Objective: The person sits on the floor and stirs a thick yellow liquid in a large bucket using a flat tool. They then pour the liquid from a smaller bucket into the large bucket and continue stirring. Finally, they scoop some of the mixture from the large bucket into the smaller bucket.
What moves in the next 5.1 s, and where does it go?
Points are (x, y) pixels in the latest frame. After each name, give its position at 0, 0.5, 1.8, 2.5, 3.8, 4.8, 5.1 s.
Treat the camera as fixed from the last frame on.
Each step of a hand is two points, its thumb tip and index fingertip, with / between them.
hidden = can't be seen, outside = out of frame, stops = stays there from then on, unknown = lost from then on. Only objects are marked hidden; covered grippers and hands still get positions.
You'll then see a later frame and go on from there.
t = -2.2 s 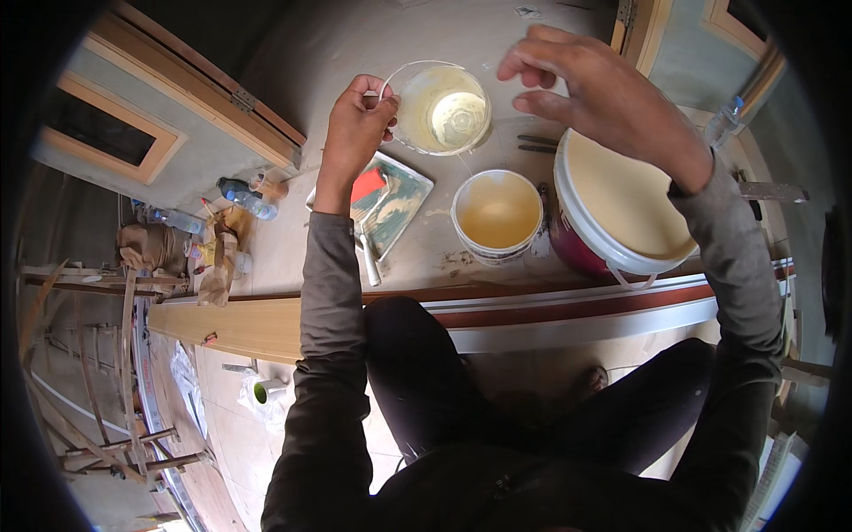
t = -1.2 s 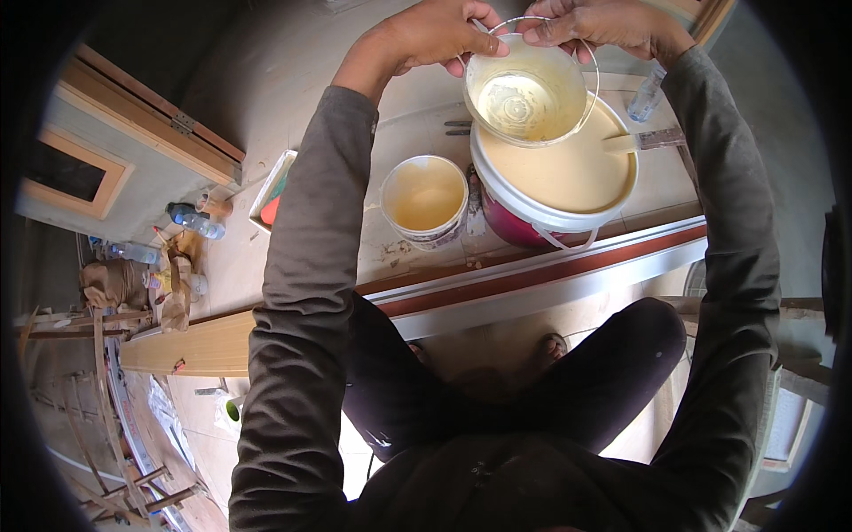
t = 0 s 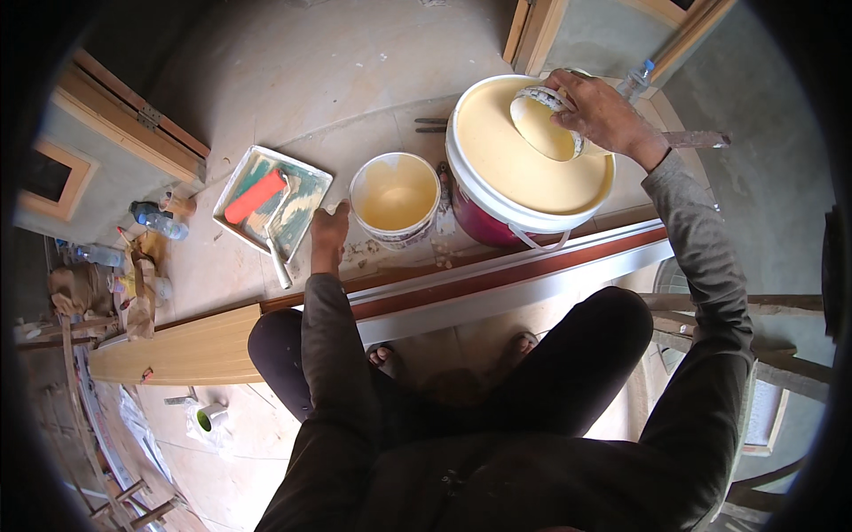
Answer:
small white pail with blue label: (549, 117) (543, 107) (550, 92) (506, 84) (413, 80) (438, 74) (512, 58)
medium white bucket with worn purple label: (395, 199) (395, 200) (416, 155) (414, 157) (375, 180) (382, 156) (391, 150)
left hand: (345, 199)/(329, 209) (383, 218)/(365, 221) (341, 116)/(329, 142) (358, 100)/(346, 123) (352, 122)/(337, 131) (350, 126)/(338, 134) (349, 131)/(338, 139)
right hand: (560, 119)/(555, 90) (532, 135)/(525, 108) (586, 64)/(586, 68) (518, 63)/(541, 51) (446, 139)/(430, 116) (469, 90)/(501, 74) (564, 57)/(580, 64)

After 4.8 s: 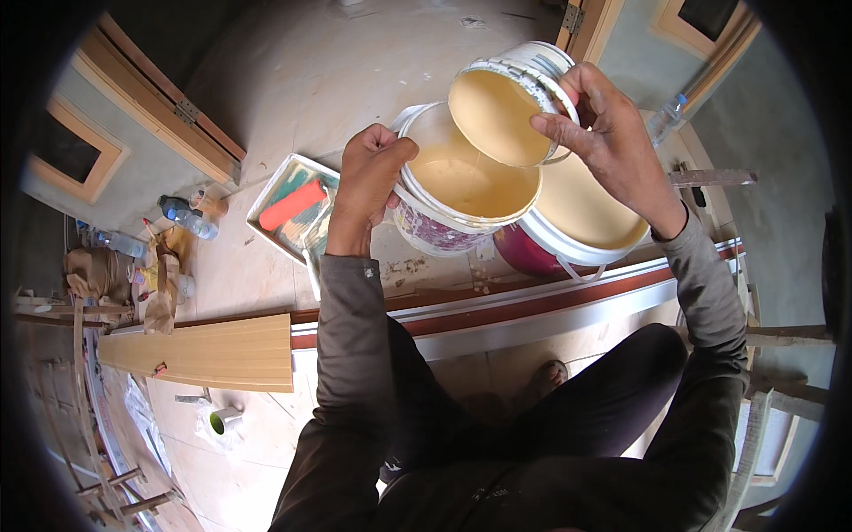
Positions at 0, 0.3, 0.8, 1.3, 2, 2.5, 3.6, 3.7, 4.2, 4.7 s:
small white pail with blue label: (513, 104) (576, 94) (589, 137) (565, 155) (599, 133) (593, 131) (537, 128) (530, 133) (495, 116) (483, 119)
medium white bucket with worn purple label: (459, 180) (465, 178) (462, 181) (462, 183) (463, 183) (464, 184) (455, 191) (453, 192) (446, 200) (448, 202)
right hand: (542, 124)/(571, 111) (625, 98)/(636, 105) (592, 160)/(592, 134) (575, 156)/(578, 137) (645, 125)/(642, 128) (642, 118)/(638, 118) (559, 117)/(574, 98) (548, 124)/(562, 99) (509, 180)/(497, 159) (518, 195)/(503, 180)

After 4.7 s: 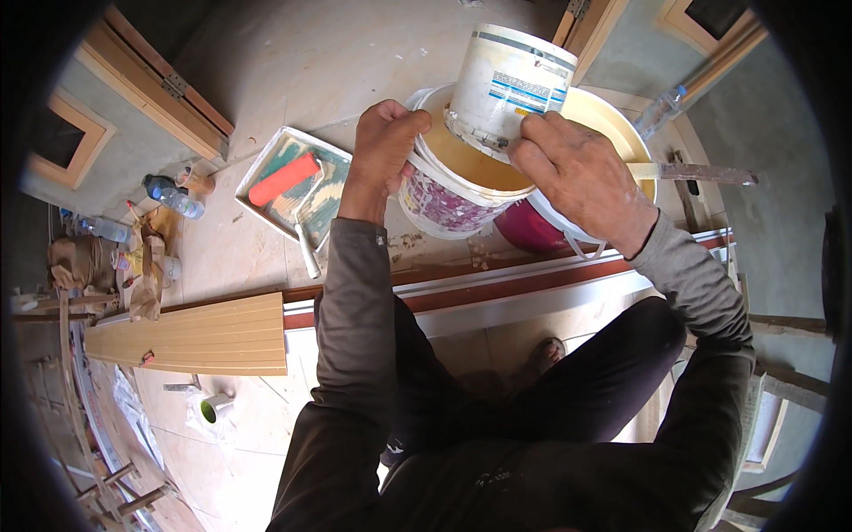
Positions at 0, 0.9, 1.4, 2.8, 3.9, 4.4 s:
small white pail with blue label: (509, 90) (514, 104) (520, 99) (596, 132) (566, 129) (585, 119)
medium white bucket with worn purple label: (461, 173) (463, 177) (468, 172) (471, 172) (472, 155) (465, 115)
left hand: (428, 120)/(412, 125) (429, 121)/(413, 126) (427, 120)/(413, 125) (425, 111)/(420, 121) (415, 113)/(412, 122) (411, 78)/(402, 83)
right hand: (539, 169)/(528, 152) (544, 172)/(533, 157) (539, 161)/(538, 141) (620, 128)/(622, 110) (589, 125)/(590, 116) (619, 116)/(615, 119)

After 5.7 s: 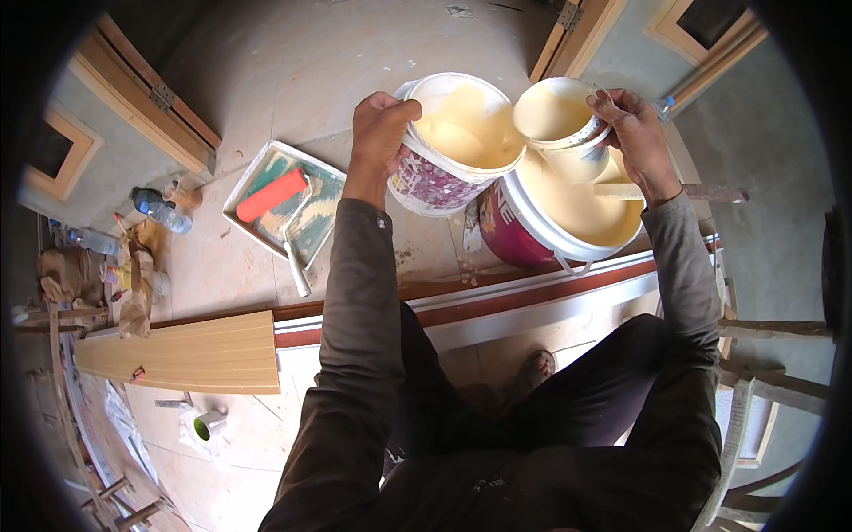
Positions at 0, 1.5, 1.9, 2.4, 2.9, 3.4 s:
small white pail with blue label: (563, 126) (479, 107) (473, 113) (470, 107) (445, 119) (441, 149)
medium white bucket with worn purple label: (454, 144) (429, 178) (434, 186) (437, 174) (418, 191) (428, 198)
left hand: (419, 110)/(404, 111) (409, 137)/(395, 138) (404, 145)/(392, 146) (395, 152)/(389, 153) (391, 170)/(384, 168) (396, 182)/(389, 180)
right hand: (596, 98)/(596, 101) (485, 168)/(473, 149) (488, 173)/(474, 153) (482, 164)/(468, 141) (439, 163)/(439, 141) (430, 196)/(425, 182)

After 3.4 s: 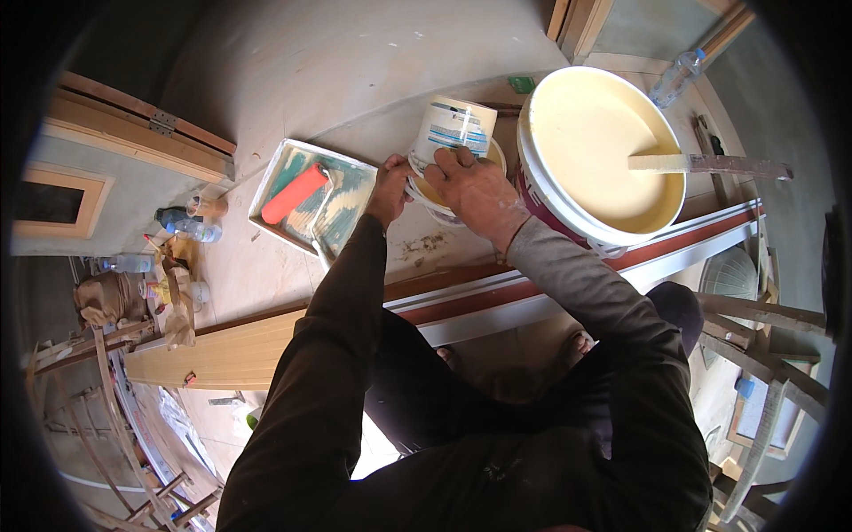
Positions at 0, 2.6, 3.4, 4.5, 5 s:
small white pail with blue label: (453, 134) (468, 137) (484, 88) (597, 109) (578, 126)
medium white bucket with worn purple label: (446, 190) (458, 175) stops
left hand: (416, 168)/(408, 166) (283, 115)/(283, 126) (295, 110)/(293, 118) (311, 109)/(310, 119) (320, 107)/(319, 116)
right hand: (448, 187)/(440, 174) (470, 171)/(469, 154) (541, 81)/(544, 92) (594, 134)/(590, 102) (589, 131)/(588, 108)

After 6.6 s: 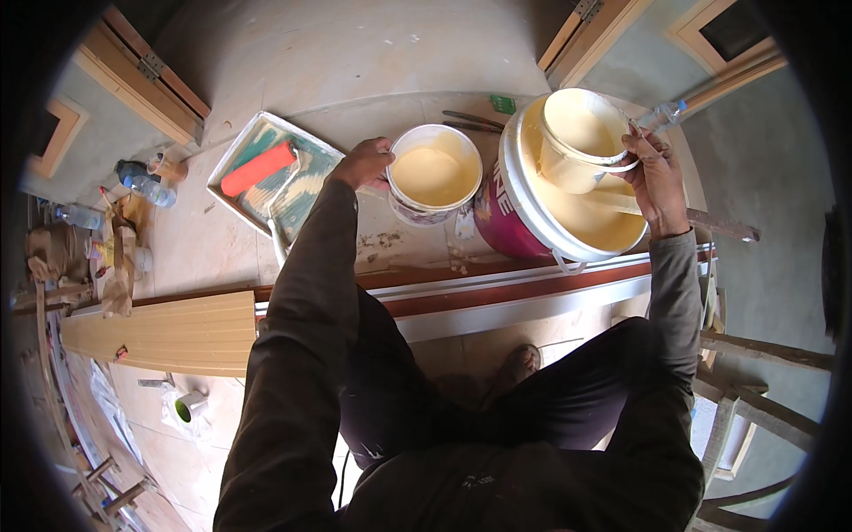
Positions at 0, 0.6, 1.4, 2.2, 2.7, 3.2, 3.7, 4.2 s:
small white pail with blue label: (583, 138) (583, 132) (598, 133) (614, 134) stops
left hand: (395, 154)/(397, 153) (340, 62)/(327, 73) (363, 89)/(350, 97) (376, 93)/(359, 97) (375, 94)/(359, 100) stops
right hand: (629, 136)/(624, 130) (631, 126)/(626, 127) (646, 133)/(641, 134) (661, 137)/(654, 134) stops

